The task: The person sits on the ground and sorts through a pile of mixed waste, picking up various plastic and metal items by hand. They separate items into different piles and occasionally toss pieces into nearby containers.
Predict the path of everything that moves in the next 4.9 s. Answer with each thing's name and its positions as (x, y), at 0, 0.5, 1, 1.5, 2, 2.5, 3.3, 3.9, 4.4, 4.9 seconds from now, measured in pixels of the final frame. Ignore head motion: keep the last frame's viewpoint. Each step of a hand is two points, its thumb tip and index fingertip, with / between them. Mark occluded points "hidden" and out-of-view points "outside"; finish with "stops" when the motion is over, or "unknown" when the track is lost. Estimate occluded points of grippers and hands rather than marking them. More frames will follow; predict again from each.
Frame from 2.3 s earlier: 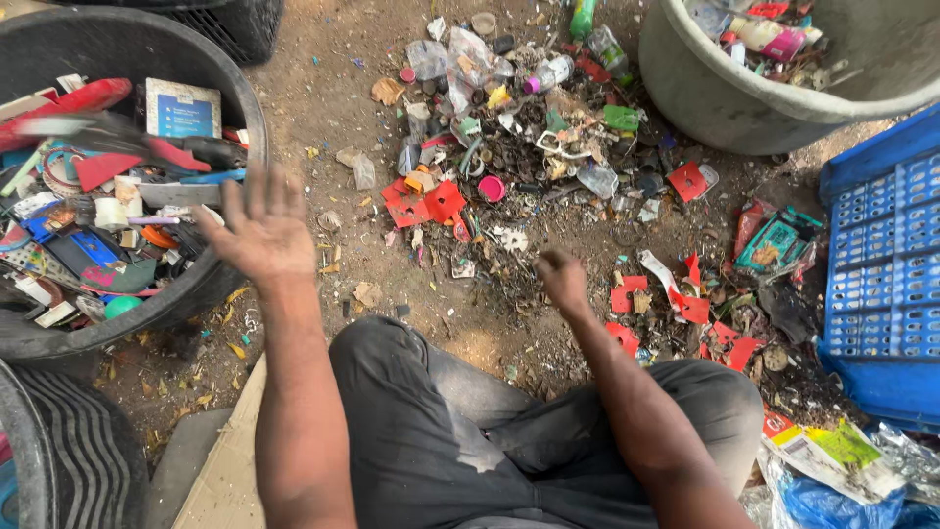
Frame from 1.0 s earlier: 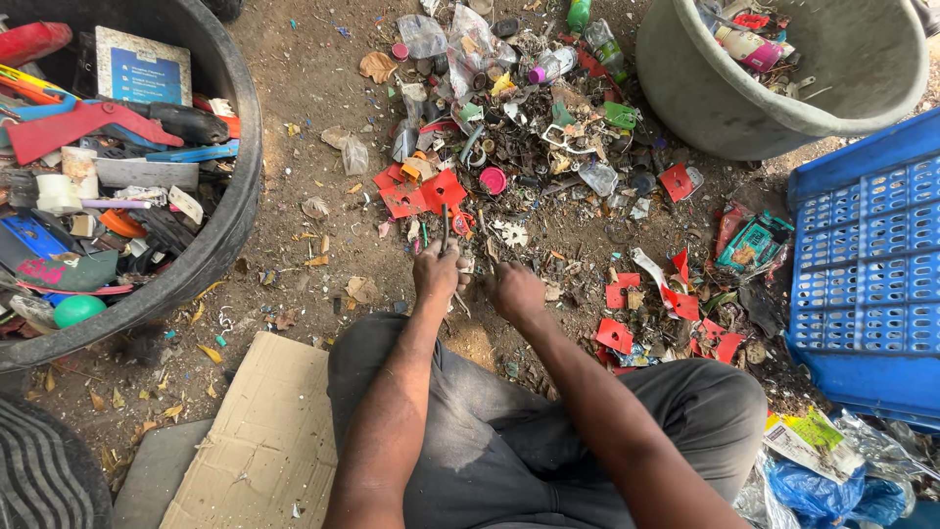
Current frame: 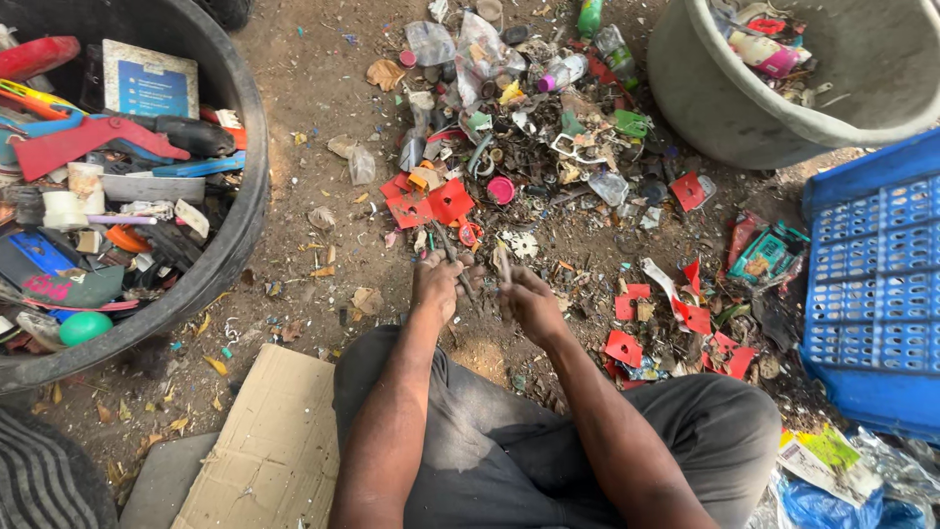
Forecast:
orange plastic piece: (468, 234) (468, 234) (468, 234) (481, 247) (748, 100) (792, 88) hidden hidden hidden hidden
metal spoon-like handle: (504, 264) (499, 272) (837, 39) hidden hidden hidden hidden hidden hidden hidden
white perforated plastic disc: (520, 244) (520, 244) (520, 244) (520, 244) (520, 244) (520, 244) (520, 244) (520, 244) (535, 222) (519, 275)
left hand: (460, 262)/(460, 252) (498, 267)/(489, 253) (438, 244)/(419, 236) (433, 245)/(420, 238) (466, 264)/(458, 261) (492, 295)/(489, 286) (494, 278)/(490, 277) (475, 256)/(475, 269) (472, 257)/(474, 271) (467, 249)/(475, 264)
right hand: (507, 288)/(498, 284) (496, 303)/(498, 313) (615, 163)/(607, 147) (483, 262)/(494, 258) (681, 169)/(667, 160) (568, 297)/(568, 297) (558, 272)/(550, 268) (575, 284)/(590, 296) (525, 234)/(525, 234) (513, 265)/(519, 257)

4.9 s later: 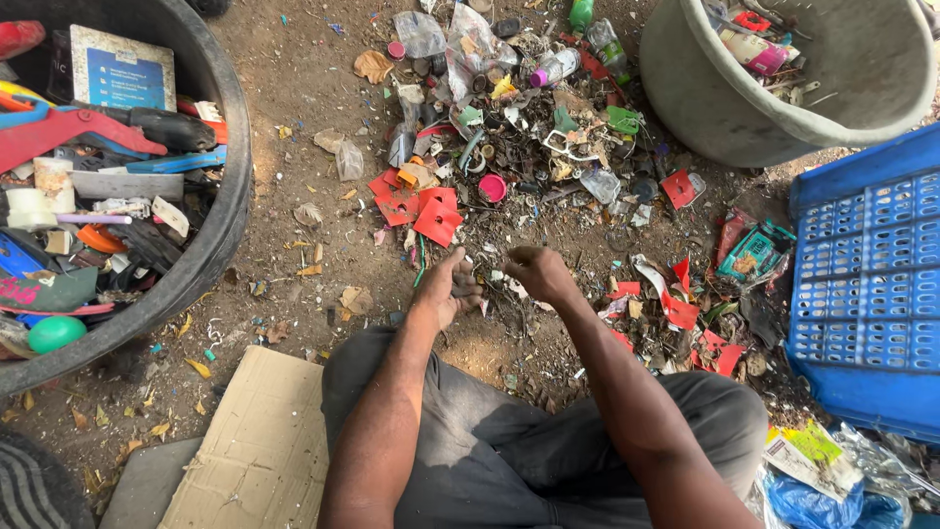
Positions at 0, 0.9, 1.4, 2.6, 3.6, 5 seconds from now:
white perforated plastic disc: (514, 279) (696, 140) hidden hidden hidden hidden
red square card with hole: (438, 203) (438, 203) (438, 203) (489, 213) (530, 268) (508, 274)
red square card with hole: (438, 222) (438, 222) (438, 222) (426, 244) (442, 267) (442, 267)
dark flat scrap: hidden hidden hidden (521, 214) (926, 194) hidden
left hand: (461, 253)/(469, 268) (465, 255)/(469, 262) (440, 250)/(444, 257) (423, 240)/(430, 248) (477, 255)/(488, 256) (224, 186)/(245, 175)
right hand: (508, 268)/(513, 259) (667, 192)/(660, 194) (478, 229)/(477, 228) (509, 229)/(512, 219) (799, 253)/(804, 250) (525, 287)/(524, 276)

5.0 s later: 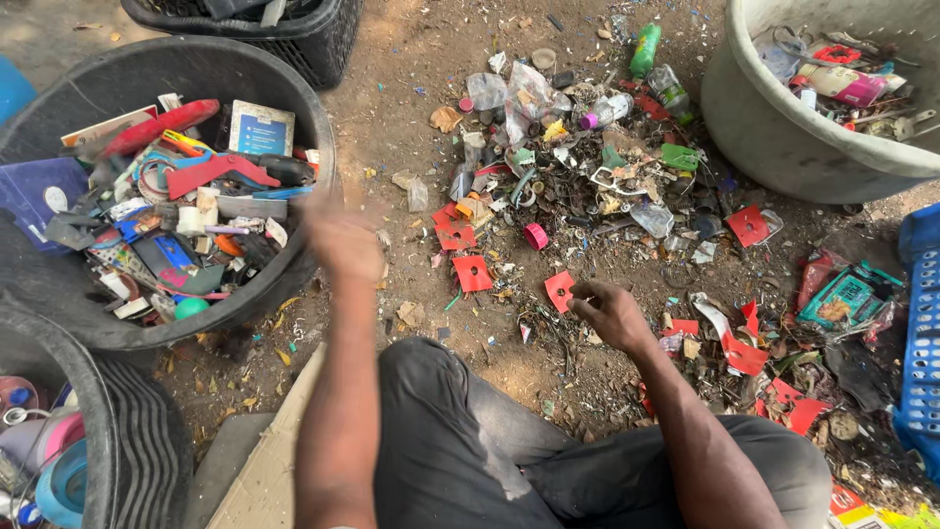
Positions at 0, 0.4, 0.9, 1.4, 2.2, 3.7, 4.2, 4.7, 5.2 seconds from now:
red square card with hole: (560, 291) (564, 282) (569, 283) (576, 283) (575, 282) (581, 273) (654, 266) (743, 258) (743, 258)
dirty red square card: (455, 234) (455, 234) (455, 234) (455, 234) (519, 259) (529, 297) hidden hidden hidden
tan rectangular plastic piece: hidden hidden hidden hidden (520, 242) (154, 146) hidden hidden hidden
left hand: (322, 202)/(338, 194) (527, 278)/(524, 272) (465, 274)/(460, 270) (540, 293)/(539, 292) (556, 287)/(541, 275) (477, 233)/(440, 238) (710, 330)/(694, 317) (702, 328)/(686, 295) (647, 301)/(646, 307)
right hand: (572, 302)/(575, 293) (571, 300)/(572, 290) (568, 293)/(575, 277) (574, 294)/(569, 300) (600, 267)/(597, 271) (609, 259)/(606, 260) (735, 238)/(733, 227) (829, 258)/(849, 246) (756, 251)/(766, 241)

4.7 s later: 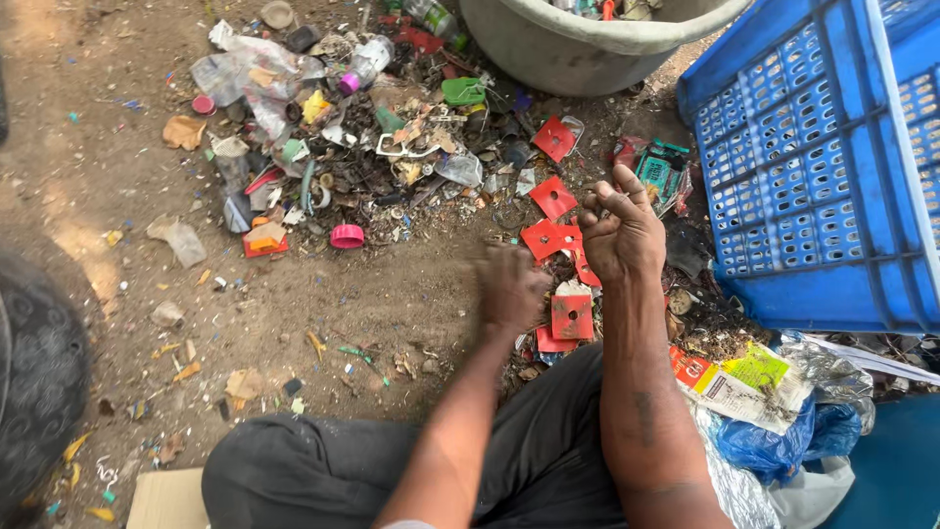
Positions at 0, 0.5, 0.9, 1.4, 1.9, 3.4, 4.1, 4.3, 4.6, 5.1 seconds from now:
yellow perforated plastic panel: hidden hidden hidden hidden hidden hidden (374, 205) (371, 236) (371, 236) (369, 213)
dirty brown rag: hidden hidden hidden hidden hidden hidden (367, 256) (372, 289) (401, 310) (378, 317)
crumpled clear plastic cup: (458, 169) (458, 169) (458, 169) (458, 169) (458, 169) (458, 169) (461, 245) (464, 258) (467, 276) (467, 276)
teal and white plastic scraps: hidden hidden hidden hidden hidden hidden (378, 297) (366, 343) stops
left hand: (539, 277)/(514, 251) (471, 283)/(476, 285) (457, 328)/(406, 330) (285, 328)/(256, 324) (210, 290)/(162, 290) (323, 278)/(332, 283) (298, 274)/(310, 279) (286, 272)/(299, 281) (280, 266)/(292, 275) (280, 269)/(292, 272)
right hand: (602, 188)/(616, 168) (547, 195)/(554, 179) (472, 220)/(471, 204) (457, 241)/(456, 223) (450, 236)/(447, 222) (441, 119)/(465, 106) (371, 269)/(384, 217) (380, 316)/(383, 258) (397, 348)/(387, 302) (397, 224)/(401, 218)

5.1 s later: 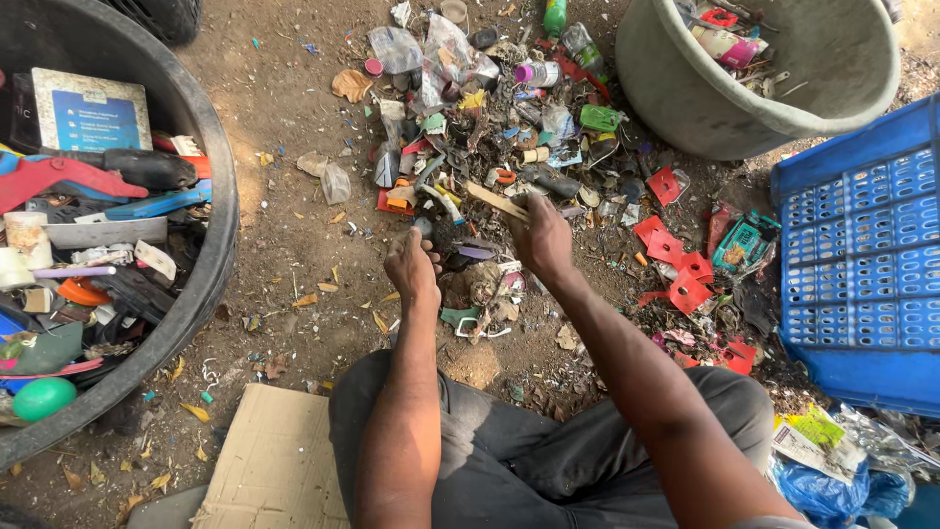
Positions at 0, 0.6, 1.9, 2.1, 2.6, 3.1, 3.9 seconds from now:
yellow perforated plastic panel: (496, 201) (572, 226) (528, 271) (521, 279) (524, 288) hidden hidden
left hand: (413, 229)/(419, 235) (434, 233)/(439, 240) (474, 251)/(490, 262) (495, 274)/(493, 267) (496, 277)/(488, 277) outside (442, 306)/(467, 303)
right hand: (514, 218)/(516, 214) (596, 241)/(593, 234) (551, 288)/(544, 273) (564, 291)/(573, 264) (563, 292)/(560, 277) (537, 277)/(530, 264) (529, 314)/(501, 320)

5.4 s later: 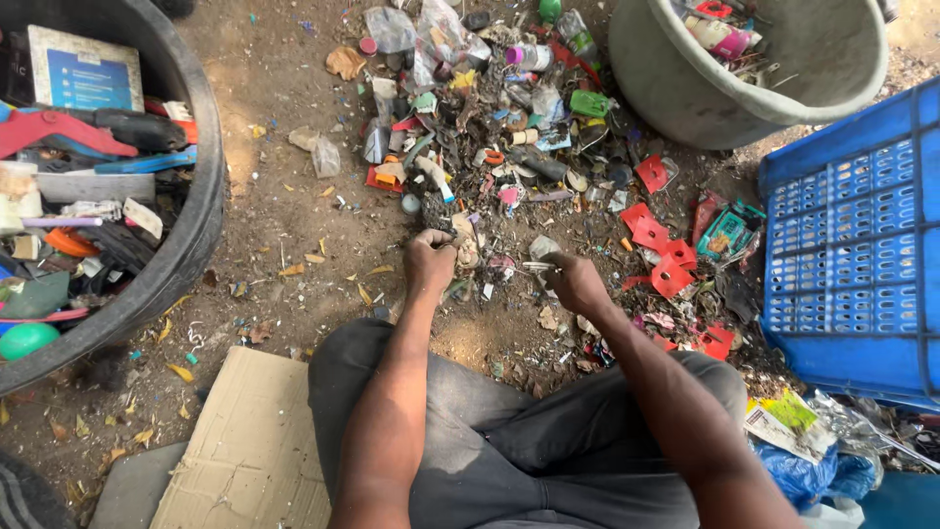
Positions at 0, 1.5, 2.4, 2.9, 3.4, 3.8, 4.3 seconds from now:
dirty brown rag: (463, 242) (445, 224) (471, 238) (518, 295) (524, 326) stops
teal and white plastic scraps: (532, 266) (655, 120) hidden hidden hidden hidden hidden
round pink lid: hidden hidden hidden (440, 258) (435, 257) (451, 248) (438, 231)
thin white stick: hidden hidden hidden hidden (448, 229) (438, 228) (416, 228)
left hand: (446, 249)/(447, 240) (431, 227)/(423, 214) (453, 228)/(454, 208) (507, 285)/(511, 272) (465, 239)/(466, 249) (460, 235)/(458, 239) (440, 237)/(436, 239)
right hand: (545, 268)/(540, 259) (667, 124)/(664, 118) (484, 283)/(501, 243) (568, 239)/(566, 240) (503, 239)/(506, 245) (532, 249)/(532, 251) (509, 237)/(501, 237)

